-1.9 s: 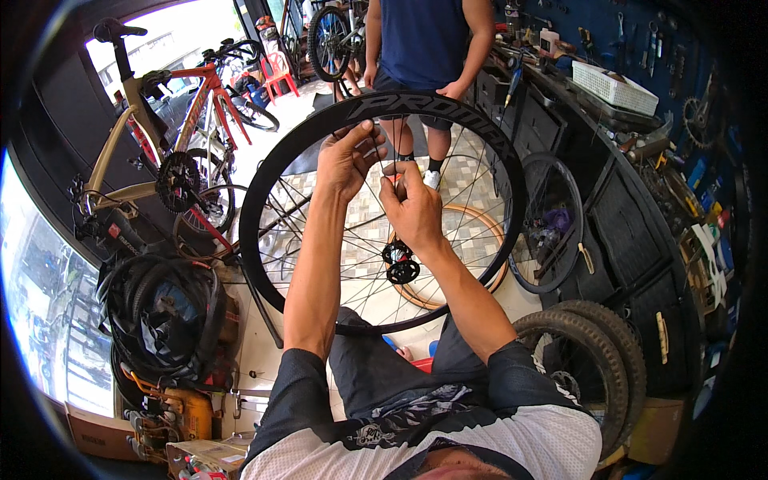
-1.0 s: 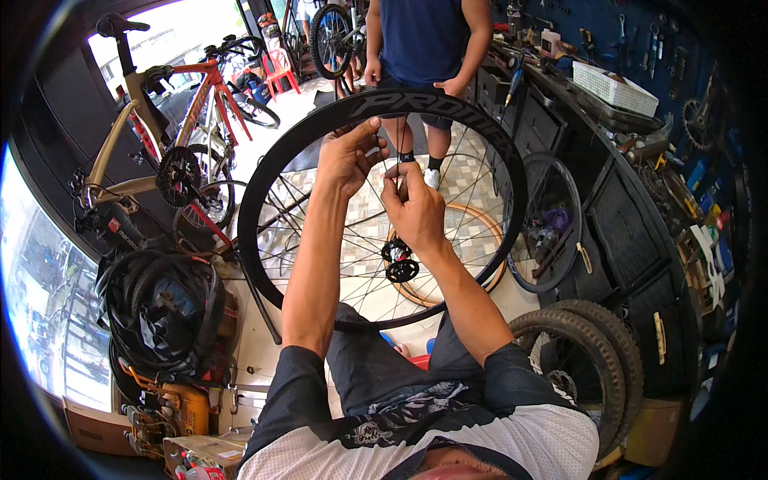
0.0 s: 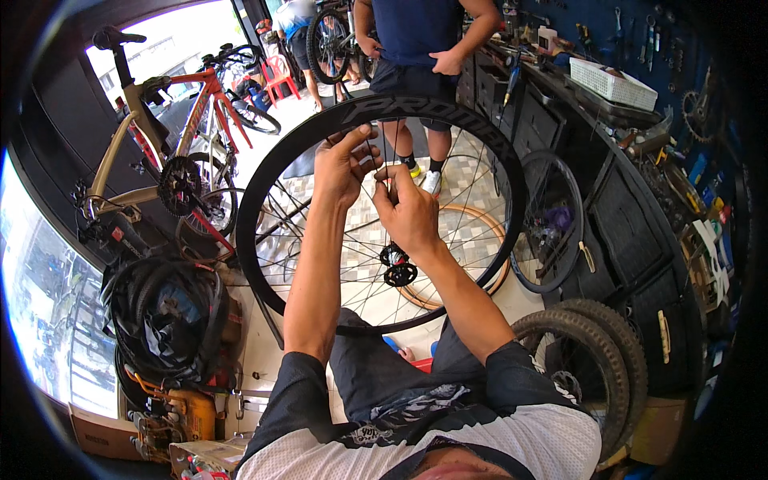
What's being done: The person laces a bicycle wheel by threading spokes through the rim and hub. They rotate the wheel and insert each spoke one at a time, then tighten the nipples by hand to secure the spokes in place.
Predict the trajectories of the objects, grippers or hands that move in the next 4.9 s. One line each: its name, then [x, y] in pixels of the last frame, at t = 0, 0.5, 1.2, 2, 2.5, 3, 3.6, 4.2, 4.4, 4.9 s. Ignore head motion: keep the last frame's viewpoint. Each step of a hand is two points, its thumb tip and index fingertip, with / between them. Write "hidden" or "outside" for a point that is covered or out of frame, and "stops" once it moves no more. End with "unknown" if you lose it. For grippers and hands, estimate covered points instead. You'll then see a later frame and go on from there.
left hand: [360, 129]/[367, 127] [362, 129]/[361, 127] [359, 131]/[363, 130] [358, 133]/[365, 129] [365, 128]/[363, 127] [378, 183]/[349, 155] [423, 108]/[416, 116] [422, 123]/[419, 127] stops
right hand: [378, 186]/[383, 176] [379, 187]/[384, 178] [379, 188]/[385, 179] [380, 185]/[383, 174] [379, 183]/[383, 173] [380, 191]/[396, 180] [417, 192]/[413, 184] [415, 190]/[423, 159] stops

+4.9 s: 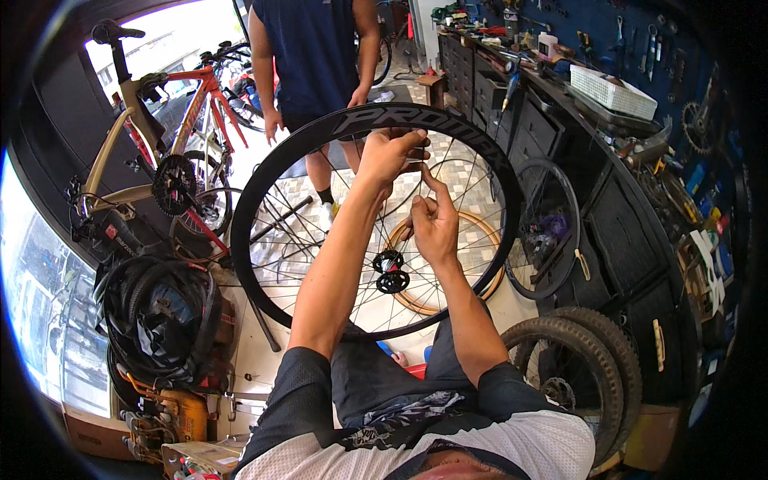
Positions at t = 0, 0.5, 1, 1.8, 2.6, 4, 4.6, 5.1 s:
left hand: [425, 131]/[421, 132] [426, 130]/[428, 134] [435, 129]/[437, 134] [434, 130]/[430, 134] stops

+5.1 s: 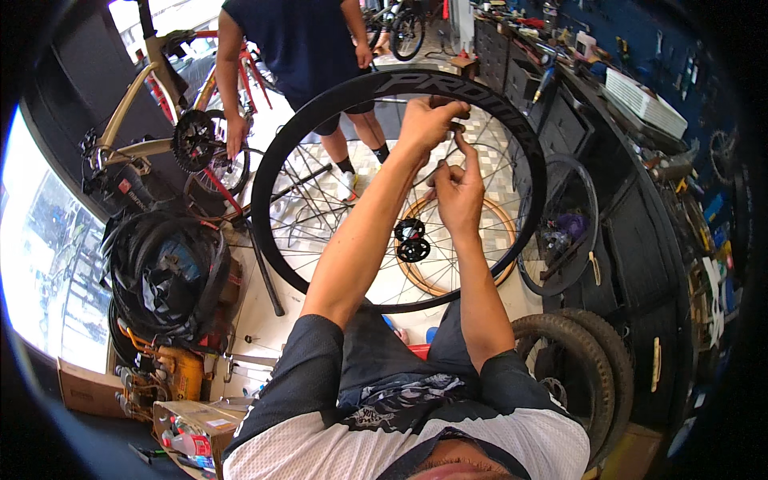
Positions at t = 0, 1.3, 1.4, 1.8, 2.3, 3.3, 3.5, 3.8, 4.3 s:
left hand: [462, 105]/[463, 109] [469, 115]/[462, 112] [467, 113]/[463, 110] [468, 112]/[458, 105] [453, 118]/[413, 92] [334, 186]/[270, 170] [355, 165]/[301, 144] [385, 153]/[370, 138] [374, 149]/[378, 155]
right hand: [439, 164]/[454, 134] [426, 178]/[423, 179] [426, 178]/[424, 180] [426, 179]/[425, 180] [534, 202]/[539, 196] [531, 135]/[535, 136] [536, 135]/[536, 135] [534, 134]/[540, 133] [387, 192]/[389, 178]

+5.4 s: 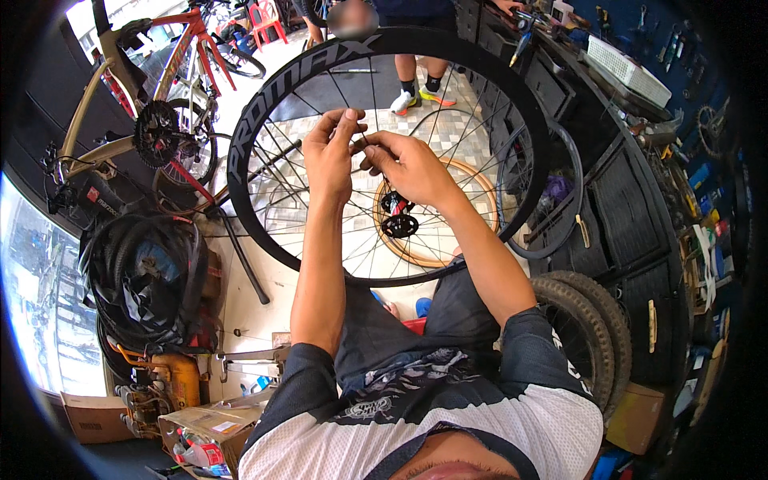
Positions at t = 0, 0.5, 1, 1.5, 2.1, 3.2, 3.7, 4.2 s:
left hand: [348, 112]/[357, 114] [338, 87]/[336, 82] [339, 73]/[333, 77] [335, 72]/[333, 77] [333, 73]/[332, 74] [332, 74]/[331, 74] [393, 191]/[373, 157] [373, 238]/[362, 221]
right hand: [368, 154]/[364, 153] [377, 153]/[375, 153] [373, 152]/[380, 147] [373, 149]/[381, 147] [373, 153]/[382, 149] [382, 157]/[395, 151] [565, 142]/[566, 134] [505, 153]/[499, 148]

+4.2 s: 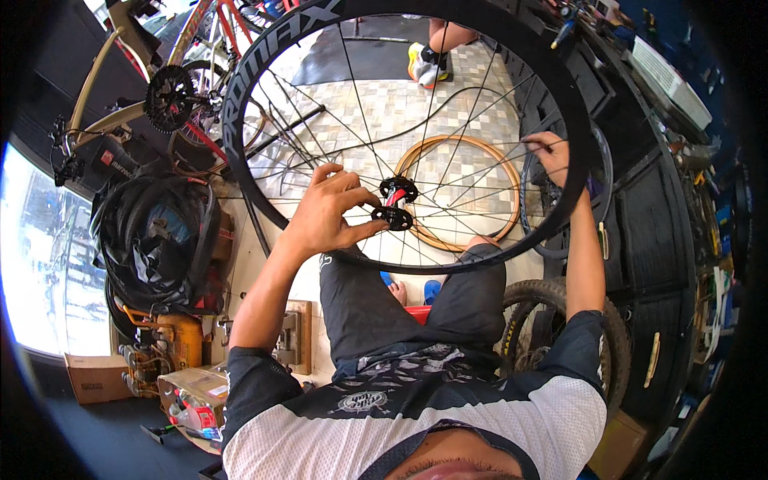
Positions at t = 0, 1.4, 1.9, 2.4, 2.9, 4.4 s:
black Promax bicycle wheel: [408, 134] [412, 144] [413, 143] [391, 132] [365, 130] [399, 146]
left hand: [381, 225]/[371, 206] [339, 210]/[343, 205] [354, 211]/[342, 203] [367, 209]/[340, 192] [390, 195]/[355, 169] [396, 197]/[389, 166]
right hand: [535, 145]/[529, 139] [429, 161]/[414, 157] [417, 169]/[402, 163] [622, 69]/[622, 54] [396, 190]/[382, 176] [392, 169]/[386, 123]

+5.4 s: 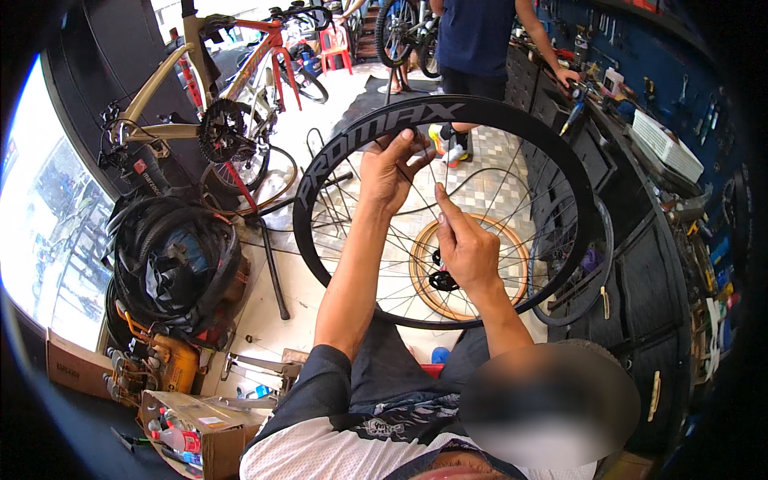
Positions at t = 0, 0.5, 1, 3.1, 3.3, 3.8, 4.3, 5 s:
left hand: [405, 132]/[409, 132] [401, 134]/[407, 135] [399, 138]/[406, 139] [399, 138]/[408, 139] [397, 137]/[407, 140] [394, 136]/[409, 136] [396, 135]/[405, 135] [447, 256]/[430, 214]
right hand: [439, 223]/[436, 187] [439, 225]/[435, 191] [440, 228]/[432, 195] [432, 226]/[427, 190] [432, 225]/[427, 190] [431, 222]/[427, 187] [431, 220]/[426, 186] [456, 220]/[449, 204]

